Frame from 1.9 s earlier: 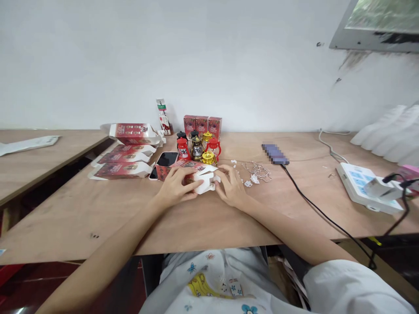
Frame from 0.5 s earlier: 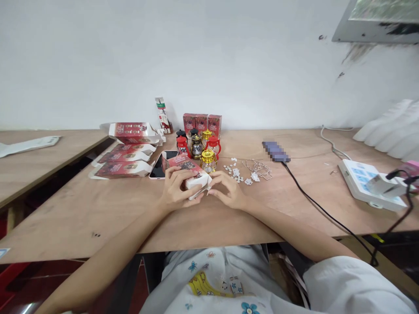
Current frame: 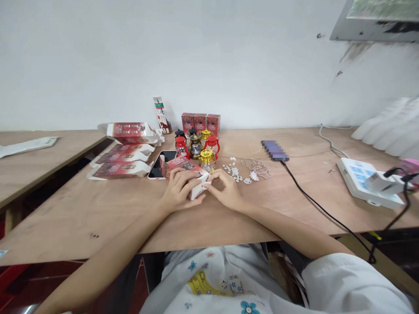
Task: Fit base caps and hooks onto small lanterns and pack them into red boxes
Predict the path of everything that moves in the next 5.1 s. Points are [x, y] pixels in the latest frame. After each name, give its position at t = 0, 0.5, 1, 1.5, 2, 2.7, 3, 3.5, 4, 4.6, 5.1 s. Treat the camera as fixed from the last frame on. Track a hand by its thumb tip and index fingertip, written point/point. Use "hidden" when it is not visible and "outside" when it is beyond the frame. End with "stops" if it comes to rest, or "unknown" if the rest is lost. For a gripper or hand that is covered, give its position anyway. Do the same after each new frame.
red printed cardboard box: [189, 174] [189, 175] [194, 178] [219, 146] [208, 152] [205, 166] [204, 168] [207, 176] [204, 175] [208, 177] [210, 187]
small gold lantern: [207, 160] [207, 160] [207, 160] [207, 160] [207, 160] [207, 160] [207, 160] [207, 160] [224, 147] [235, 137] [198, 155]
left hand: [204, 193]/[204, 182] [203, 191]/[204, 175] [204, 202]/[206, 198] [192, 168]/[188, 152] [199, 169]/[195, 157] [204, 183]/[192, 158] [205, 182]/[191, 157] [206, 188]/[203, 161] [204, 184]/[184, 155] [209, 189]/[189, 154] [211, 189]/[198, 156]
right hand: [206, 184]/[209, 183] [204, 186]/[209, 181] [204, 209]/[199, 178] [214, 177]/[208, 171] [213, 175]/[226, 161] [203, 187]/[227, 161] [202, 198]/[223, 173] [221, 180]/[226, 156] [209, 164]/[215, 140] [230, 139]/[235, 133] [202, 142]/[194, 137]

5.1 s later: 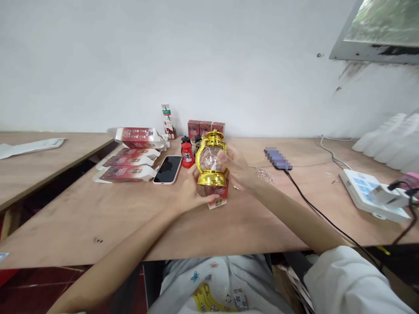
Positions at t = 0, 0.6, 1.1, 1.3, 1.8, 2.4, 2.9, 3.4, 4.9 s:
red printed cardboard box: [217, 194] [217, 191] [217, 191] [216, 190] [218, 189] [215, 190] [214, 189] [215, 189] [244, 131]
small gold lantern: [212, 162] [214, 159] [214, 165] [214, 169] [217, 178] [214, 180] hidden hidden hidden
left hand: [218, 195]/[205, 162] [218, 195]/[199, 160] [218, 195]/[199, 160] [217, 195]/[199, 158] [217, 193]/[213, 163] [215, 196]/[213, 167] [214, 195]/[215, 168] [213, 190]/[198, 163] [219, 206]/[220, 185]
right hand: [216, 149]/[205, 144] [207, 174]/[213, 140] [208, 176]/[211, 151] [208, 175]/[212, 161] [220, 168]/[221, 178] [220, 163]/[212, 141] [211, 174]/[199, 158] [212, 178]/[198, 175] [244, 126]/[247, 115]

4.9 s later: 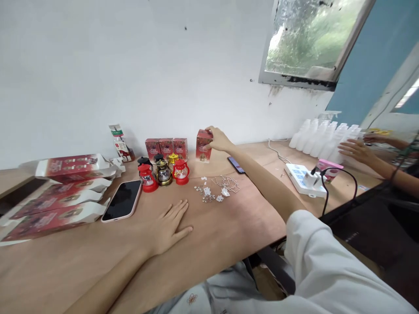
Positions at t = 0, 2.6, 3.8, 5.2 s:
red printed cardboard box: [204, 146] [190, 153] stops
small red lantern: [148, 178] [148, 178] [142, 179] [149, 191]
left hand: [190, 228]/[189, 204] [193, 269]/[200, 245] [143, 186]/[132, 179] [167, 200]/[155, 192]
right hand: [202, 142]/[204, 132] [191, 313]/outside [192, 224]/[185, 208] [200, 210]/[195, 196]

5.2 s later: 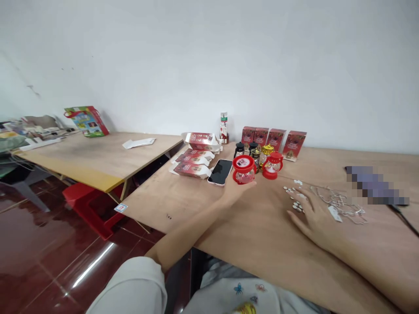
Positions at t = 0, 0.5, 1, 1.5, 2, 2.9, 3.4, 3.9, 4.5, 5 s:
small red lantern: [244, 170] [240, 170] [245, 174] [254, 187] [259, 194] [257, 188] [260, 192] [265, 201] [263, 193] [254, 183]
left hand: [259, 184]/[248, 173] [251, 172]/[246, 170] [258, 184]/[248, 171] [261, 194]/[260, 180] [262, 200]/[265, 189] [258, 196]/[262, 183] [259, 199]/[265, 188] [262, 204]/[271, 196] [263, 200]/[267, 187] [257, 190]/[255, 176]
right hand: [290, 211]/[287, 194] [317, 217]/[316, 204] [289, 205]/[286, 205] [289, 200]/[285, 203] [269, 195]/[265, 194] [285, 200]/[280, 200] [284, 193]/[279, 193] [275, 202]/[272, 201] [289, 199]/[281, 189] [285, 200]/[278, 200]

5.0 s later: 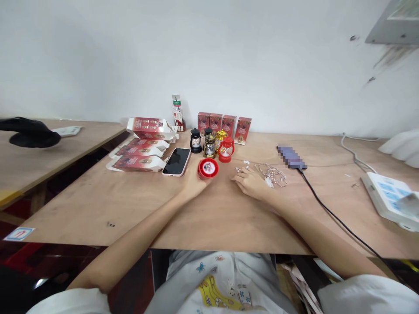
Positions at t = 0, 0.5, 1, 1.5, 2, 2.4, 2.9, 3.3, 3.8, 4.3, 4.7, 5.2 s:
small red lantern: [208, 169] [213, 174] [218, 180] [219, 180] [216, 176] [212, 174] [199, 160] [208, 169] [211, 172] [216, 176] [215, 176] [218, 179]
small white base cap: hidden hidden hidden hidden hidden hidden hidden hidden [248, 166] [234, 171] [236, 176] [228, 178]
left hand: [212, 176]/[210, 162] [213, 181]/[217, 170] [216, 186]/[223, 174] [217, 189]/[224, 173] [220, 187]/[221, 170] [220, 182]/[217, 170] [208, 165]/[199, 155] [213, 175]/[210, 163] [214, 177]/[213, 165] [217, 183]/[217, 170] [217, 181]/[216, 169] [221, 184]/[220, 171]
right hand: [236, 181]/[231, 181] [238, 176]/[231, 177] [227, 180]/[223, 181] [225, 183]/[218, 182] [225, 188]/[218, 173] [223, 189]/[212, 177] [259, 160]/[257, 153] [250, 175]/[247, 171] [247, 167]/[247, 170] [232, 173]/[232, 170] [233, 177]/[233, 179] [232, 182]/[226, 177]

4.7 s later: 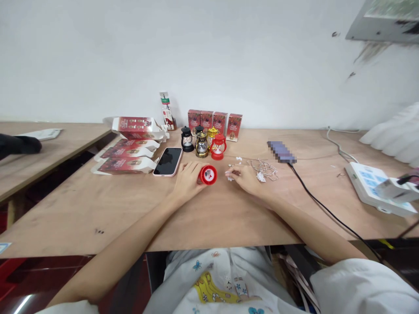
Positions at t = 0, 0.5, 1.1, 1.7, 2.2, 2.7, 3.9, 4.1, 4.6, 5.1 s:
small red lantern: [208, 174] [210, 177] [213, 181] [215, 183] [215, 183] [213, 182] [202, 168] stops
small white base cap: [228, 174] [220, 175] [217, 182] [219, 182] [218, 183] [215, 182] [203, 168] stops
left hand: [210, 180]/[209, 167] [214, 182]/[212, 169] [216, 184]/[214, 171] [219, 187]/[216, 174] [220, 188]/[217, 175] [219, 187]/[215, 174] [204, 174]/[202, 158] [205, 174]/[201, 160] [203, 175]/[205, 166] [205, 175]/[206, 163]
right hand: [226, 174]/[226, 176] [224, 179]/[218, 175] [219, 187]/[217, 187] [221, 189]/[222, 190] [217, 192]/[219, 192] [219, 194]/[214, 187] [237, 173]/[235, 175] [236, 172]/[234, 175] [240, 165]/[239, 166] [241, 165]/[241, 164]

